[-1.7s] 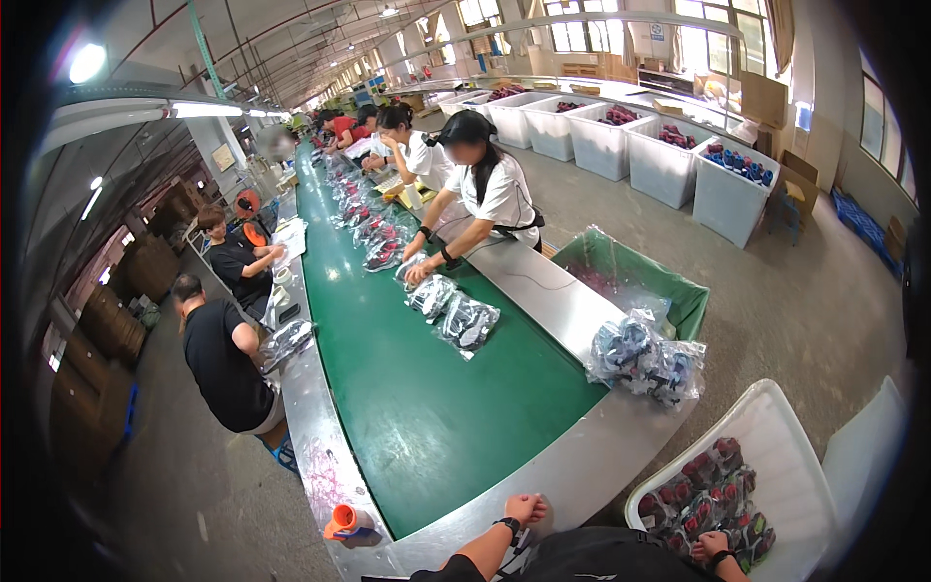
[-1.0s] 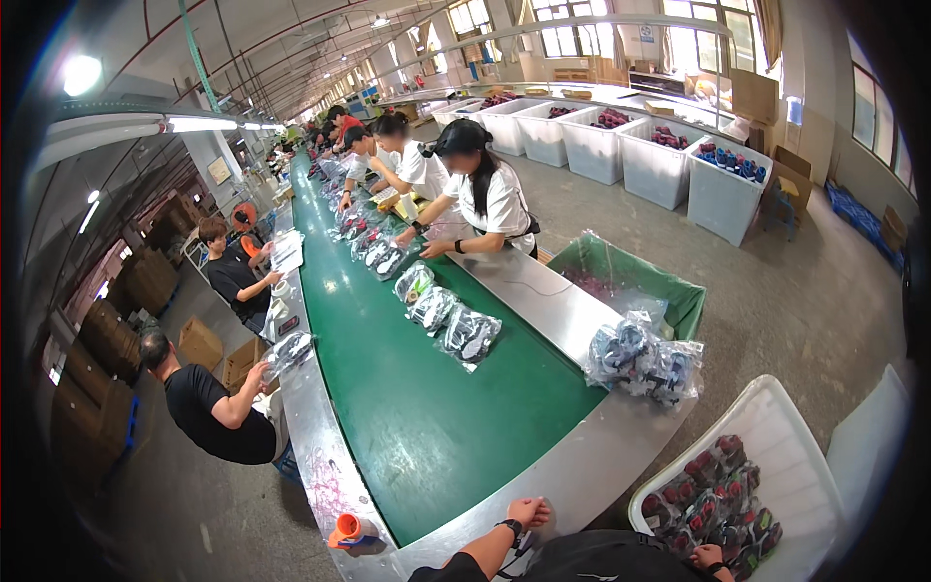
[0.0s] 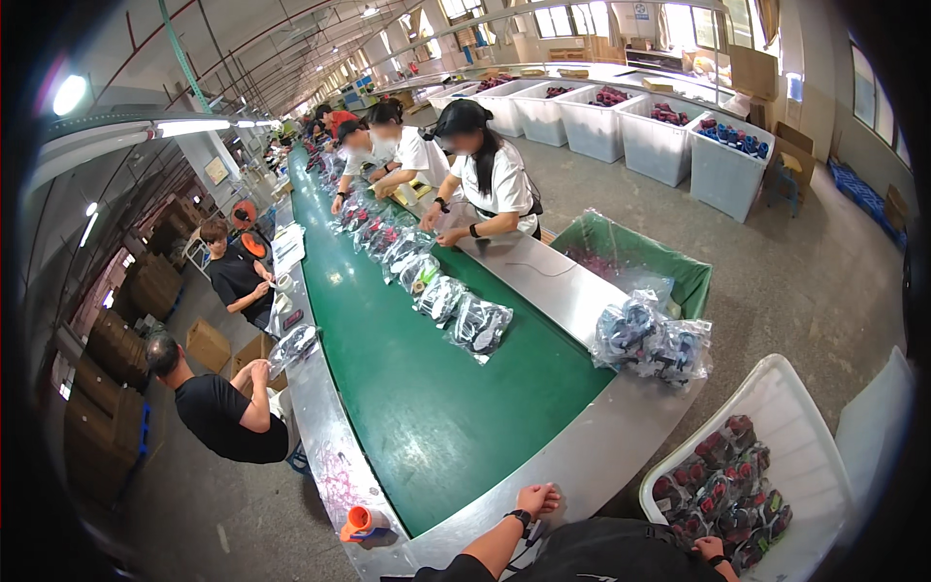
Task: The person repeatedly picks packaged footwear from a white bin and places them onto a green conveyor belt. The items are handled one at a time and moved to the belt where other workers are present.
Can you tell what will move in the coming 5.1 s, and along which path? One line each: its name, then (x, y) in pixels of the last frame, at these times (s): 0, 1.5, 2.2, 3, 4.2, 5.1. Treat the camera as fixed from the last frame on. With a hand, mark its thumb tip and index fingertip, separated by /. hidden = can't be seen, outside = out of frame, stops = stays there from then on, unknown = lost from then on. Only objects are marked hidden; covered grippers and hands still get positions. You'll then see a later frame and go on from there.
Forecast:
bagged pair of black and red shoes: (482, 326) (482, 326) (482, 326) (482, 326) (482, 326) (529, 337)
left hand: (551, 484)/(553, 491) (550, 484)/(552, 491) (549, 484)/(551, 491) (549, 486)/(551, 492) (528, 477)/(529, 486) (492, 375)/(480, 370)
right hand: (696, 541)/(695, 544) (693, 541)/(691, 543) (692, 543)/(690, 545) (692, 546)/(689, 548) (674, 567)/(672, 570) (701, 571)/(700, 571)

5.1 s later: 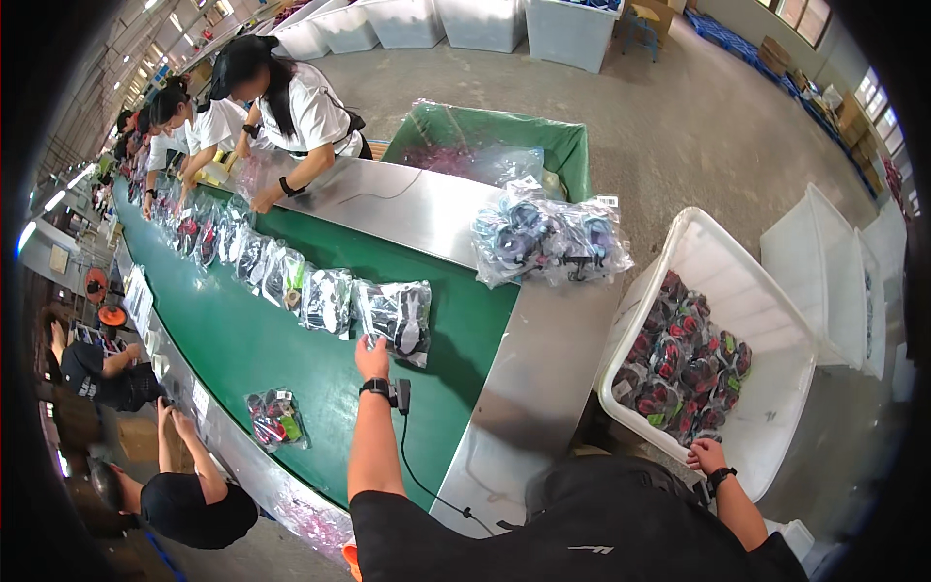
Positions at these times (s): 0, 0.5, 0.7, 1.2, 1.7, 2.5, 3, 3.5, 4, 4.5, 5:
bagged pair of black and red shoes: (394, 317) (418, 323) (463, 373) (463, 381) (534, 387) (632, 397) (656, 414) (718, 330) stops
bagged pair of black and red shoes: (275, 418) (275, 418) (275, 418) (275, 418) (275, 418) (275, 418) (275, 418) (275, 418) (275, 418) (275, 418) (324, 451)
left hand: (380, 336)/(365, 335) (417, 335)/(392, 329) (452, 383)/(427, 366) (470, 405)/(435, 396) (526, 416)/(504, 381) (657, 416)/(660, 377) (613, 422)/(602, 408) (532, 470)/(521, 465) (515, 479)/(505, 471) (428, 463)/(417, 458) (319, 468)/(300, 470)
right hand: (694, 445)/(692, 444) (687, 456)/(687, 451) (688, 445)/(686, 443) (672, 438)/(671, 435) (684, 425)/(680, 418) (721, 418)/(710, 395) (702, 417)/(701, 421) (747, 363)/(740, 372) (700, 404)/(699, 405) (697, 386)/(695, 385) (680, 396)/(679, 391)

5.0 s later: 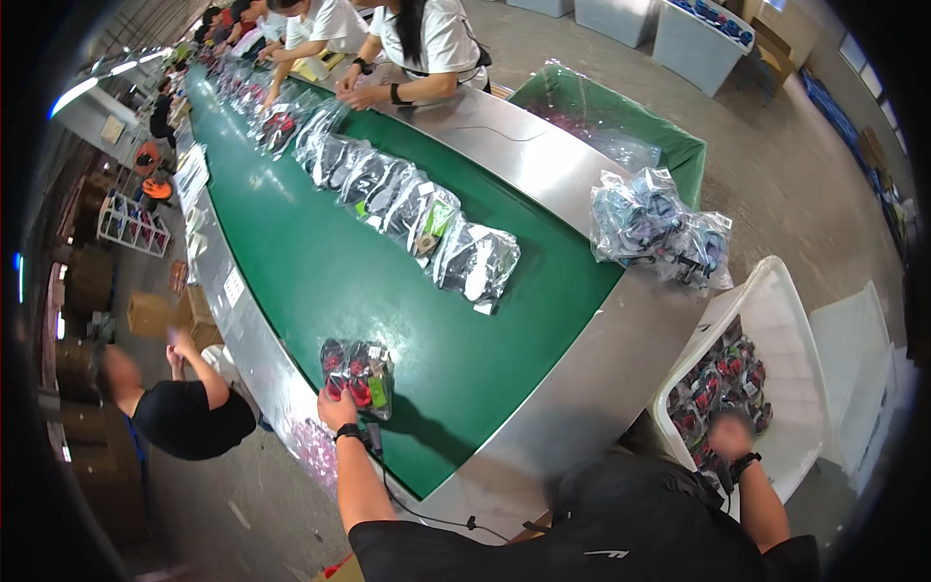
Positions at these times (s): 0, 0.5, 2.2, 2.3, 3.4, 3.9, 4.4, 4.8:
bagged pair of black and red shoes: (356, 375) (382, 361) (712, 421) (713, 420) (723, 429) (736, 404) stops
left hand: (344, 392)/(321, 388) (367, 368)/(368, 373) (728, 425)/(719, 431) (729, 426)/(721, 430) (616, 448)/(608, 430) (560, 451)/(545, 438) (517, 379)/(502, 369) (493, 298)/(470, 293)
right hand: (718, 426)/(717, 422) (701, 426)/(700, 421) (749, 453)/(737, 446) (750, 453)/(739, 446) (755, 445)/(746, 444) (718, 445)/(709, 446) (710, 472)/(706, 472) (701, 468)/(698, 467)

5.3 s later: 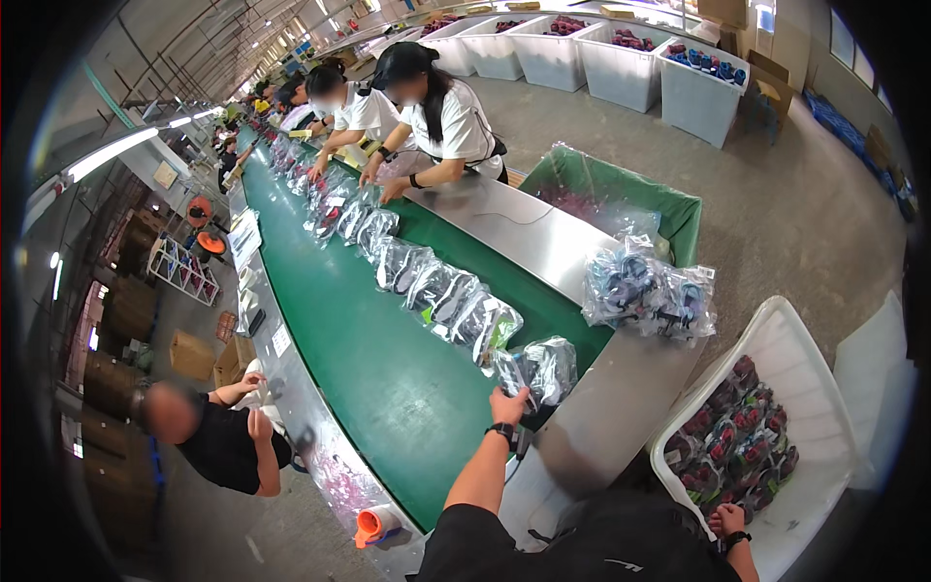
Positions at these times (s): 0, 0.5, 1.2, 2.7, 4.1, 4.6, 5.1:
bagged pair of black and red shoes: (535, 372) (576, 428) (684, 459) (735, 497) (736, 477) stops
bagged pair of black and red shoes: (489, 327) (489, 327) (489, 327) (489, 327) (521, 361) (532, 384) (564, 429)
left hand: (526, 389)/(505, 388) (547, 447)/(525, 427) (632, 465)/(635, 423) (629, 490)/(622, 478) (498, 360)/(480, 350) (527, 402)/(506, 382) (534, 444)/(523, 424)
right hand: (720, 509)/(717, 509) (710, 505)/(707, 506) (696, 476)/(689, 471) (754, 511)/(741, 512) (701, 531)/(698, 531) (703, 536)/(702, 536) (703, 512)/(701, 511)

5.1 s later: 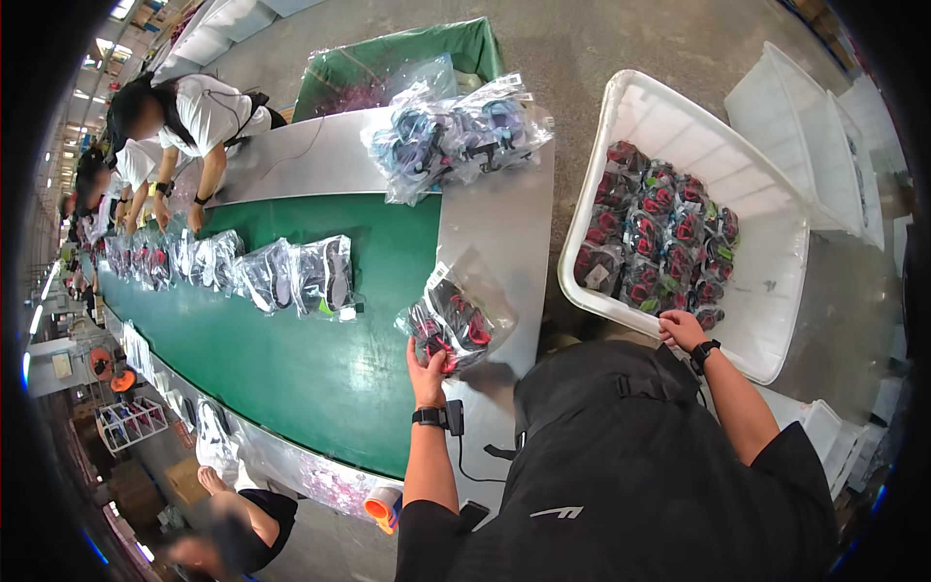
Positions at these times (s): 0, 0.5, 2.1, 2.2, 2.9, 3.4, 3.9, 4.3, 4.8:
bagged pair of black and red shoes: (457, 319) (540, 290) (678, 310) (675, 300) stops
bagged pair of black and red shoes: (323, 276) (323, 276) (323, 276) (323, 276) (323, 276) (363, 283) (397, 281) (460, 317) (538, 306)
left hand: (437, 352)/(419, 337) (514, 321)/(521, 294) (550, 333)/(540, 320) (549, 337)/(537, 324) (476, 335)/(465, 327) (354, 296)/(332, 295) (405, 312)/(370, 311) (436, 348)/(415, 339) (513, 314)/(503, 289)
right hand: (662, 320)/(660, 319) (651, 294)/(634, 287) (701, 329)/(693, 338) (693, 336)/(686, 344) (695, 337)/(692, 340) (681, 323)/(679, 321) (683, 345)/(682, 342) (667, 331)/(666, 328) (649, 311)/(642, 302)

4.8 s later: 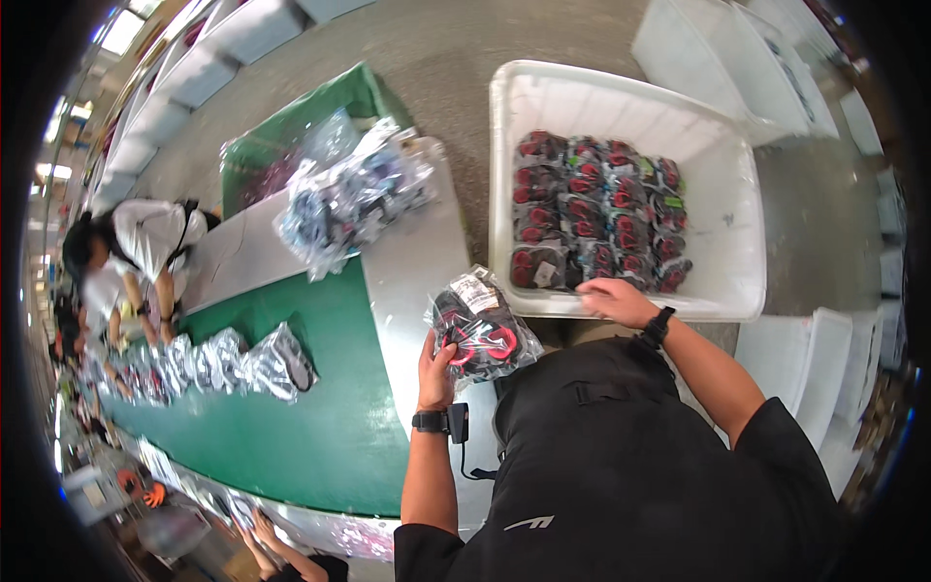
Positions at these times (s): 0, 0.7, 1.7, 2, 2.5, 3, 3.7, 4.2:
bagged pair of black and red shoes: (482, 329) (603, 278) (659, 168) stops
bagged pair of black and red shoes: (279, 364) (279, 364) (279, 364) (279, 364) (279, 364) (312, 358) (384, 384) (425, 348)
left hand: (453, 347)/(442, 324) (533, 306)/(521, 297) (490, 394)/(481, 392) (476, 390)/(463, 387) (378, 380)/(368, 379) (322, 365)/(310, 377) (379, 415)/(369, 412) (412, 375)/(390, 352)
right hand: (588, 301)/(581, 293) (647, 270)/(643, 278) (666, 248)/(664, 253) (663, 293)/(662, 299) (651, 281)/(648, 284) (655, 299)/(653, 299) (629, 287)/(629, 288) (597, 285)/(592, 281)

